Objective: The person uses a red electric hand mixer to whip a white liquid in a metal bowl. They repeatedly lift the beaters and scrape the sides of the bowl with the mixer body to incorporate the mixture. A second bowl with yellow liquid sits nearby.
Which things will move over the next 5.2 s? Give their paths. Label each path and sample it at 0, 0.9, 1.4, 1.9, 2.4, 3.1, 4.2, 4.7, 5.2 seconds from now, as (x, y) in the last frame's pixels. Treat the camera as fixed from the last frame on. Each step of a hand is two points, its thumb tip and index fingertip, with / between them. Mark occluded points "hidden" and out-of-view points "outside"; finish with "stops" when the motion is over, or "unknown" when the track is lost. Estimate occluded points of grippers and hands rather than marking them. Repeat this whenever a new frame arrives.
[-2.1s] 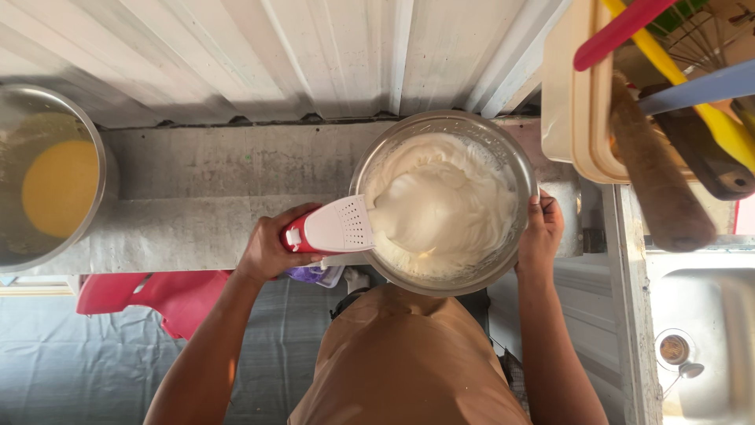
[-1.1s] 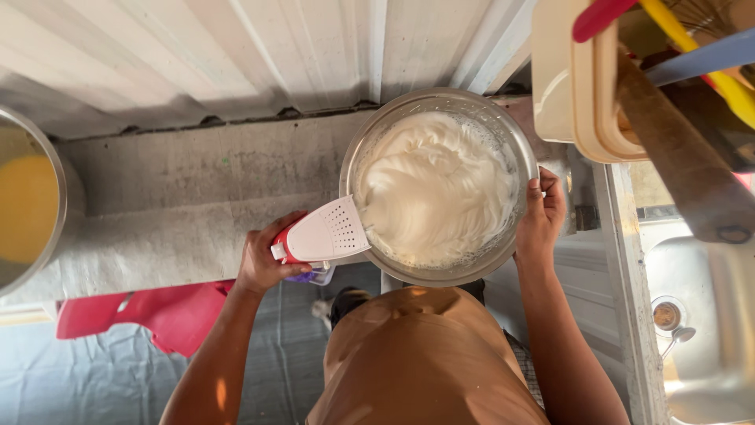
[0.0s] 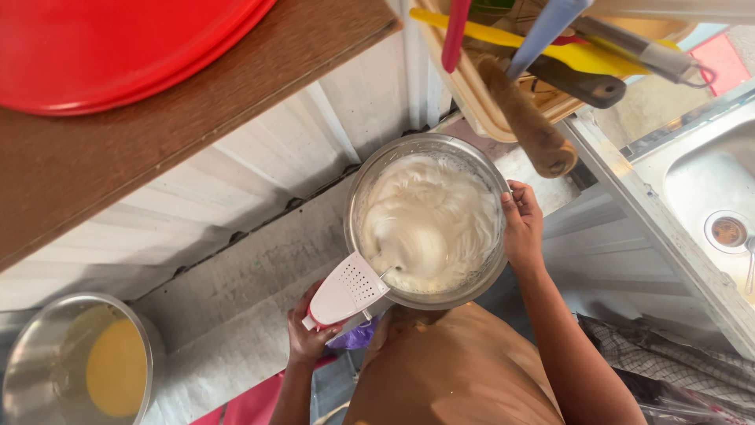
red and white electric hand mixer: (346, 292) (347, 292) (346, 293) (347, 292) (347, 290) (385, 237) (358, 273) (343, 244) (356, 227)
metal bowl of white whipped mixture: (429, 222) (428, 218) (429, 219) (429, 218) (429, 218) (378, 248) (383, 237) (394, 228) (390, 245)
left hand: (348, 323)/(326, 276) (348, 326)/(324, 276) (351, 324)/(326, 277) (350, 326)/(325, 275) (353, 322)/(326, 276) (405, 265)/(382, 208) (398, 282)/(357, 240) (388, 254)/(345, 215) (404, 236)/(358, 200)
right hand: (503, 191)/(502, 183) (501, 188)/(498, 180) (498, 191)/(499, 180) (498, 192)/(499, 180) (500, 192)/(501, 180) (448, 232)/(441, 231) (447, 191)/(442, 202) (474, 208)/(461, 213) (471, 192)/(453, 220)

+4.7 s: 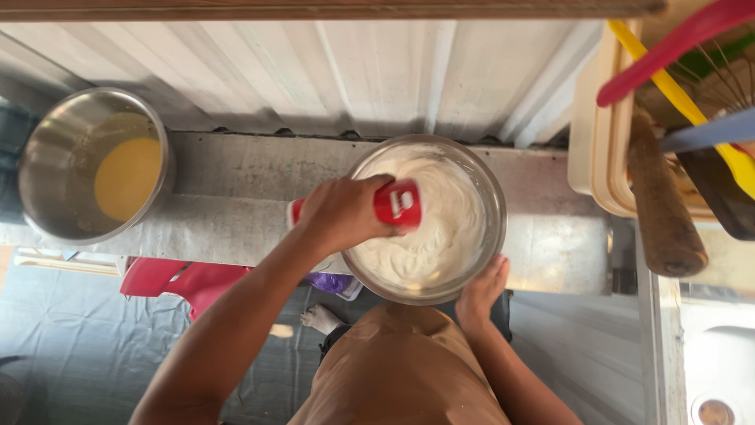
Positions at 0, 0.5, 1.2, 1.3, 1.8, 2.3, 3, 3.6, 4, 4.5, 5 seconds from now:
red and white electric hand mixer: (372, 207) (393, 199) (379, 198) (365, 220) (402, 202) (416, 240) (371, 227) (369, 262) (361, 247) (361, 261) (391, 254)
metal bowl of white whipped mixture: (421, 220) (408, 232) (404, 232) (406, 233) (413, 236) (439, 217) (471, 203) (465, 207) (465, 209) (463, 212) (431, 216)
left hand: (405, 241)/(390, 182) (430, 235)/(409, 177) (416, 232)/(394, 174) (400, 250)/(382, 194) (439, 236)/(421, 176) (440, 255)/(419, 199) (384, 230)/(362, 197) (374, 268)/(355, 230) (365, 253)/(344, 216) (363, 273)/(345, 233) (396, 278)/(379, 221)
right hand: (505, 250)/(489, 247) (511, 234)/(478, 247) (501, 247)/(476, 248) (508, 220)/(482, 219) (504, 228)/(485, 227) (531, 230)/(512, 232) (559, 229)/(539, 231) (553, 240)/(532, 245) (545, 247)/(532, 234) (544, 248)/(533, 232) (511, 244)/(499, 231)

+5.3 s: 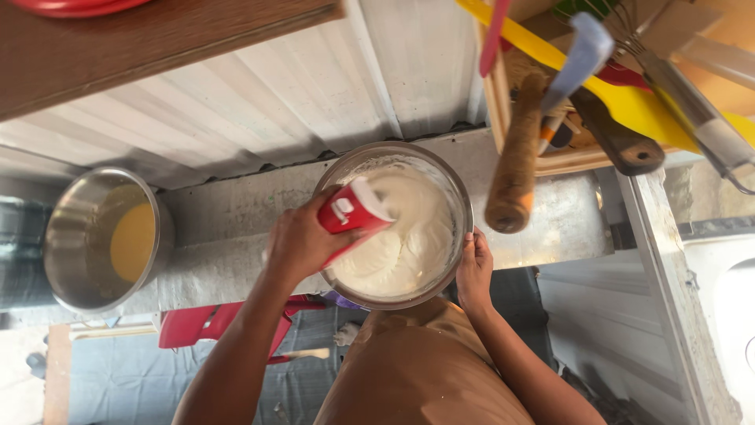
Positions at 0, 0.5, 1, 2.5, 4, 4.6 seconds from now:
red and white electric hand mixer: (350, 215) (386, 229) (346, 246) (359, 234) (338, 254) (338, 262)
metal bowl of white whipped mixture: (393, 226) (390, 224) (392, 224) (393, 221) (452, 202) (438, 206)
left hand: (365, 237)/(339, 189) (405, 247)/(385, 193) (374, 269)/(353, 215) (392, 242)/(369, 201) (337, 286)/(325, 235) (335, 294)/(324, 244)
right hand: (470, 226)/(456, 217) (470, 228)/(460, 214) (472, 228)/(463, 216) (471, 220)/(464, 208) (545, 191)/(536, 182) (528, 198)/(524, 186)

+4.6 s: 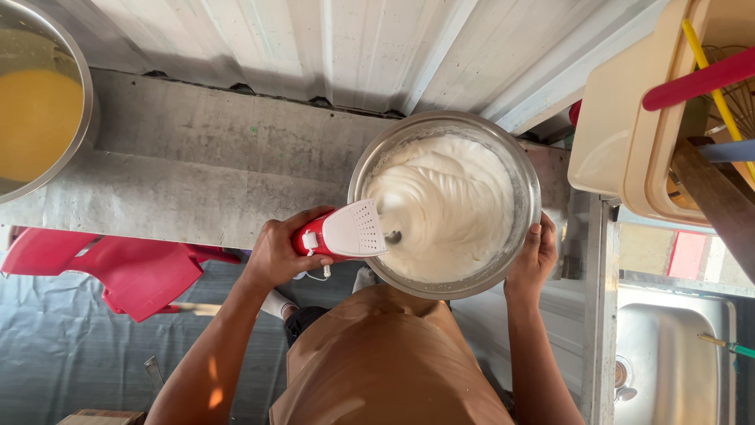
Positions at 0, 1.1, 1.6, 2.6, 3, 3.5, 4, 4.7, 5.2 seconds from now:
red and white electric hand mixer: (342, 234) (340, 265) (386, 233) (390, 187) (326, 225) (359, 175) (362, 219) (278, 217) (267, 212)
metal bowl of white whipped mixture: (445, 204) (422, 206) (380, 215) (379, 213) (382, 212) (376, 207) (364, 204) (370, 204) (376, 206)
left hand: (336, 267)/(326, 208) (335, 306)/(322, 239) (407, 271)/(396, 203) (429, 220)/(400, 162) (362, 254)/(334, 196) (390, 214)/(375, 149) (386, 232)/(375, 175) (289, 209)/(280, 186) (274, 206)/(263, 182)
right hand: (537, 224)/(530, 211) (505, 230)/(493, 220) (444, 237)/(433, 232) (448, 233)/(440, 217) (449, 229)/(439, 219) (469, 219)/(454, 223) (429, 249)/(416, 252) (440, 258)/(429, 276) (439, 257)/(425, 272)

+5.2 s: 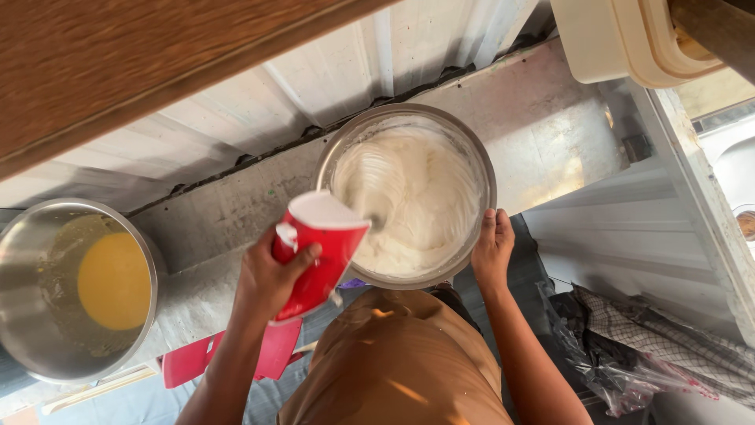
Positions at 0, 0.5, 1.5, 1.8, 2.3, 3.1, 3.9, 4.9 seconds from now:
red and white electric hand mixer: (317, 253) (381, 231) (374, 227) (404, 240) (422, 212) (399, 189) (369, 224) (354, 251)
left hand: (319, 246)/(301, 229) (396, 252)/(364, 202) (397, 236)/(346, 206) (430, 250)/(377, 213) (436, 189)/(393, 172) (407, 163)/(375, 159) (381, 209)/(335, 193) (366, 238)/(333, 208)
right hand: (491, 207)/(485, 227) (481, 205)/(468, 214) (473, 215)/(482, 170) (472, 216)/(481, 170) (473, 220)/(483, 173) (473, 222)/(483, 173) (654, 383)/(595, 371) unknown

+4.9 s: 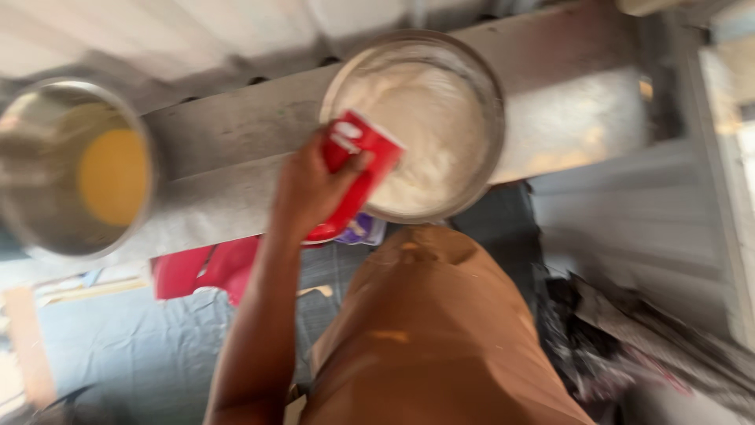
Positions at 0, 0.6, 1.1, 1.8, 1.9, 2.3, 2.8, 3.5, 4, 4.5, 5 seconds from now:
red and white electric hand mixer: (353, 171) (357, 158) (357, 166) (373, 115) (399, 110) (373, 161) (413, 86) (433, 111) (403, 165) (420, 98) (382, 153)
left hand: (366, 156)/(339, 126) (375, 153)/(338, 118) (372, 150)/(337, 116) (400, 116)/(350, 81) (427, 119)/(378, 79) (409, 179)/(364, 132) (443, 94)/(388, 55) (464, 93)/(414, 77) (426, 155)/(384, 125) (444, 85)/(402, 67) (415, 155)/(365, 120)

